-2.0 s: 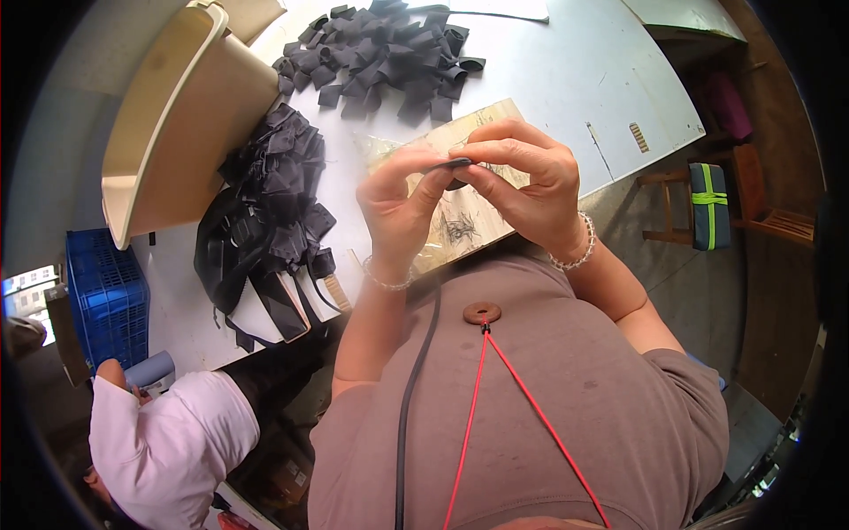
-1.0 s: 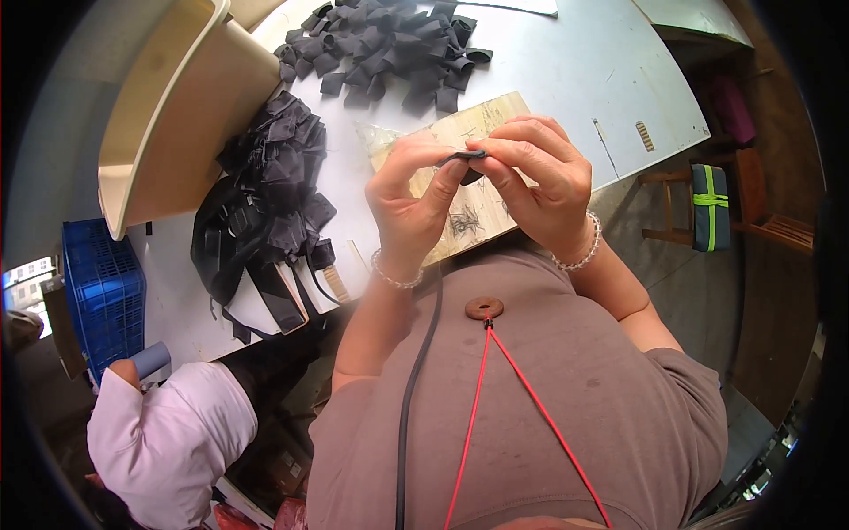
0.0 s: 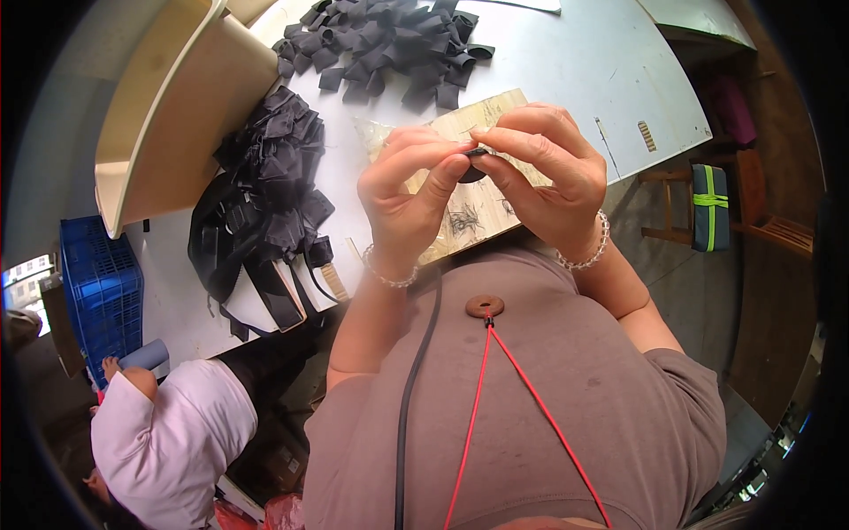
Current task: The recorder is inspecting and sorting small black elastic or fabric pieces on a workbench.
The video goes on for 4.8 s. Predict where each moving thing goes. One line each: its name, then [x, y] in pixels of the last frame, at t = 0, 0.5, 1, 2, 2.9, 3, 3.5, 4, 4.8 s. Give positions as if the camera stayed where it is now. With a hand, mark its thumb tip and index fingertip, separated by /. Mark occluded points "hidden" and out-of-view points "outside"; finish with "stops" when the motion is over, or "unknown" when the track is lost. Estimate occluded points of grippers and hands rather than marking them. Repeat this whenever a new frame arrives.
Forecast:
small black fabric piece: [472, 163] [470, 165] [465, 154] [462, 160] [471, 157] [472, 157] [472, 160] [464, 150] [457, 148]
left hand: [466, 163]/[463, 150] [463, 156]/[461, 146] [450, 153]/[448, 143] [461, 167]/[451, 143] [472, 163]/[465, 148] [472, 164]/[465, 147] [471, 163]/[463, 145] [456, 150]/[462, 141] [432, 147]/[433, 130]
right hand: [484, 153]/[489, 136] [476, 155]/[479, 140] [481, 162]/[480, 153] [463, 177]/[466, 150] [477, 170]/[479, 142] [477, 170]/[480, 139] [481, 161]/[487, 142] [466, 155]/[470, 137] [474, 169]/[488, 116]

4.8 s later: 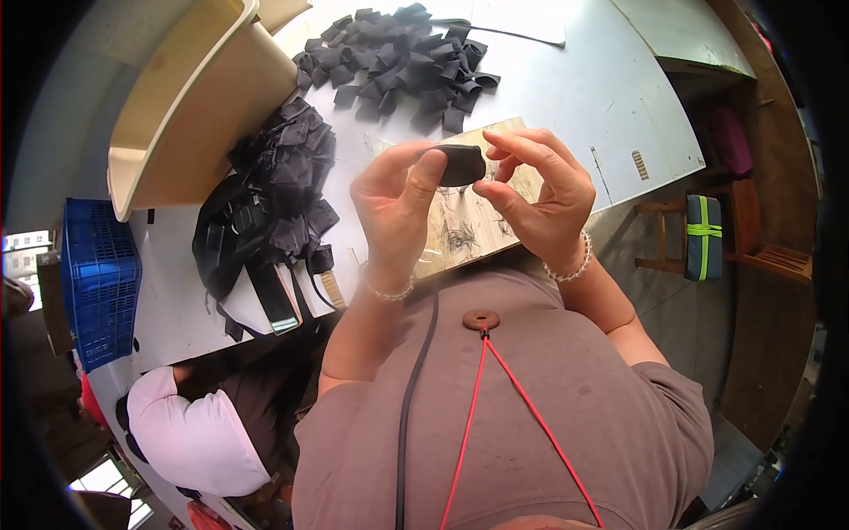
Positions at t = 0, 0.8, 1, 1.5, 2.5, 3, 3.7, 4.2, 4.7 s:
small black fabric piece: [460, 164] [477, 172] [477, 177] [461, 170] [463, 170] [474, 172] [469, 173] [481, 174] [472, 172]
left hand: [438, 161]/[440, 147] [469, 173]/[457, 162] [473, 181]/[464, 170] [454, 172]/[452, 163] [456, 171]/[455, 160] [457, 174]/[462, 159] [461, 176]/[473, 163] [482, 184]/[484, 165] [475, 178]/[481, 163]
right hand: [474, 184]/[490, 136] [487, 176]/[493, 159] [486, 180]/[490, 167] [472, 178]/[479, 168] [472, 175]/[479, 160] [476, 175]/[485, 168] [480, 181]/[489, 173] stops

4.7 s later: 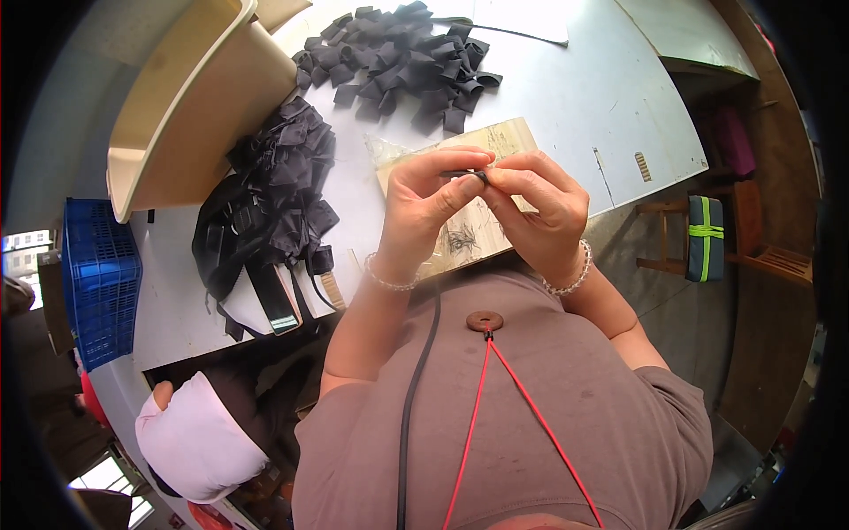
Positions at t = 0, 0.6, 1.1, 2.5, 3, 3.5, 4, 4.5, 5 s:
small black fabric piece: [472, 175] [463, 177] [462, 177] [544, 106] stops
small black fabric piece: hidden hidden hidden hidden [361, 179] [431, 220] [442, 239] [464, 208] [507, 239]
left hand: [475, 182]/[481, 166] [468, 185]/[469, 167] [466, 184]/[467, 166] [284, 132]/[283, 127] [345, 180]/[335, 176] [413, 219]/[414, 208] [449, 256]/[442, 212] [454, 235]/[457, 219] [493, 245]/[502, 234]
right hand: [484, 185]/[492, 179] [477, 184]/[487, 172] [477, 185]/[486, 175] [615, 237]/[584, 198] [511, 326]/[498, 333] [445, 251]/[451, 241] [456, 240]/[479, 252] [475, 227]/[486, 209] [517, 199]/[512, 211]

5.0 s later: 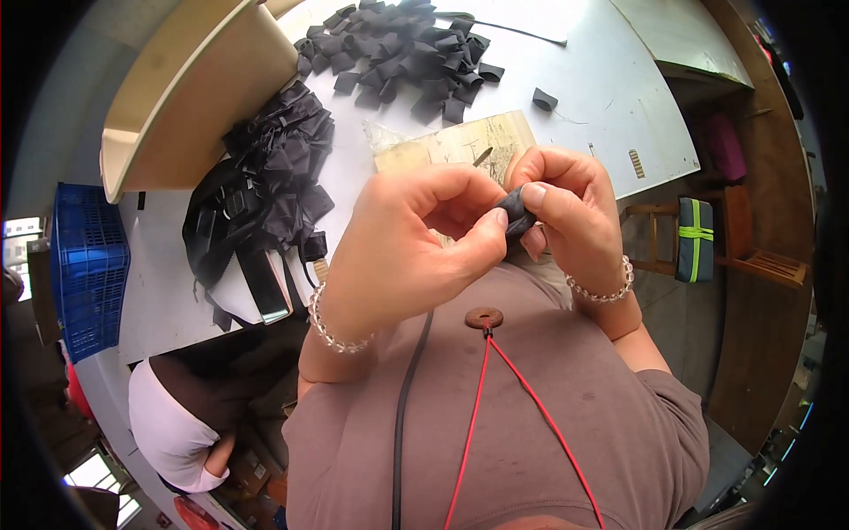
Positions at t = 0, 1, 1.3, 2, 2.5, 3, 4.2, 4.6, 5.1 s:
small black fabric piece: [515, 216] [494, 131] [491, 158] [487, 160] [491, 158] [517, 222] [491, 209] [517, 251] [498, 150]
left hand: [501, 222]/[509, 212] [482, 118]/[479, 109] [481, 148]/[475, 129] [475, 146]/[475, 127] [481, 154]/[465, 126] [478, 202]/[490, 161] [483, 210]/[442, 177] [498, 233]/[458, 188] [463, 137]/[463, 116]
right hand: [524, 177]/[519, 190] [510, 125]/[511, 141] [503, 149]/[507, 165] [500, 152]/[502, 167] [505, 158]/[496, 161] [543, 203]/[533, 193] [514, 204]/[508, 197] [548, 227]/[536, 229] [527, 143]/[508, 144]

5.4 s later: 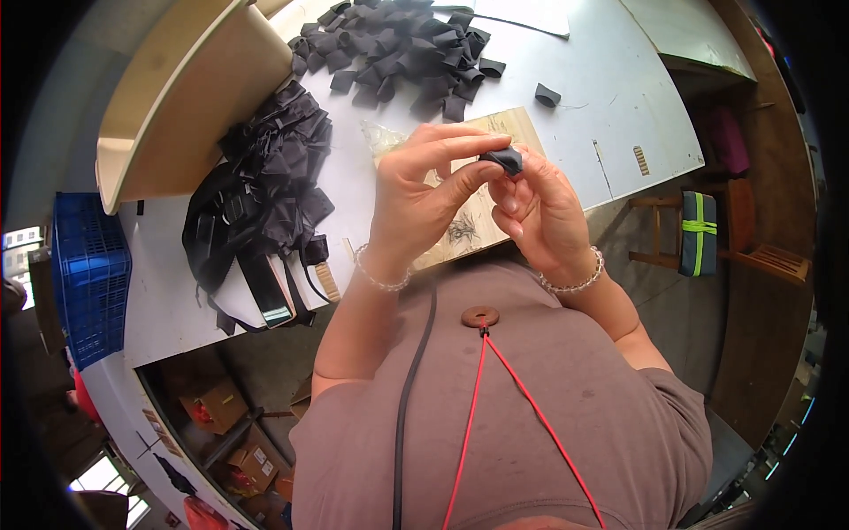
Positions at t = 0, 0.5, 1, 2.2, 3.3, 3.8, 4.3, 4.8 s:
small black fabric piece: [503, 162] [493, 165] [505, 169] [483, 158] [475, 163] [480, 163] [474, 164] [488, 165]
left hand: [495, 172]/[498, 141] [484, 166]/[485, 150] [494, 173]/[494, 149] [460, 156]/[455, 135] [483, 173]/[481, 155] [482, 176]/[477, 155] [476, 177]/[471, 155] [486, 172]/[478, 148]
right hand: [524, 151]/[507, 159] [512, 166]/[497, 168] [501, 179]/[507, 153] [487, 172]/[496, 144] [508, 164]/[505, 167] [528, 156]/[510, 157] [486, 173]/[490, 155] [503, 173]/[510, 156]

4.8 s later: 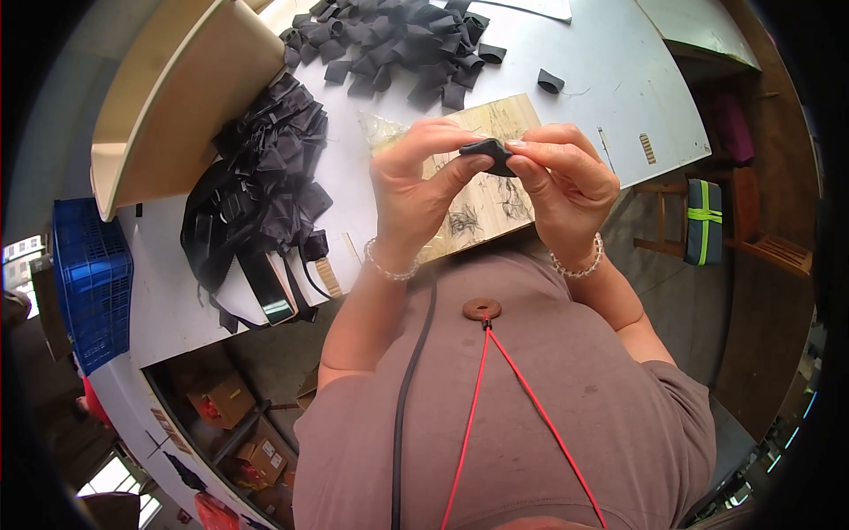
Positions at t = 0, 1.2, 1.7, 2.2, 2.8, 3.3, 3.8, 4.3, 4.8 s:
left hand: [488, 164]/[478, 138] [483, 156]/[481, 143] [486, 157]/[483, 133] [499, 166]/[497, 146] [488, 164]/[483, 145] [482, 157]/[479, 143] [496, 162]/[493, 138] [473, 160]/[470, 140] [494, 160]/[498, 140]

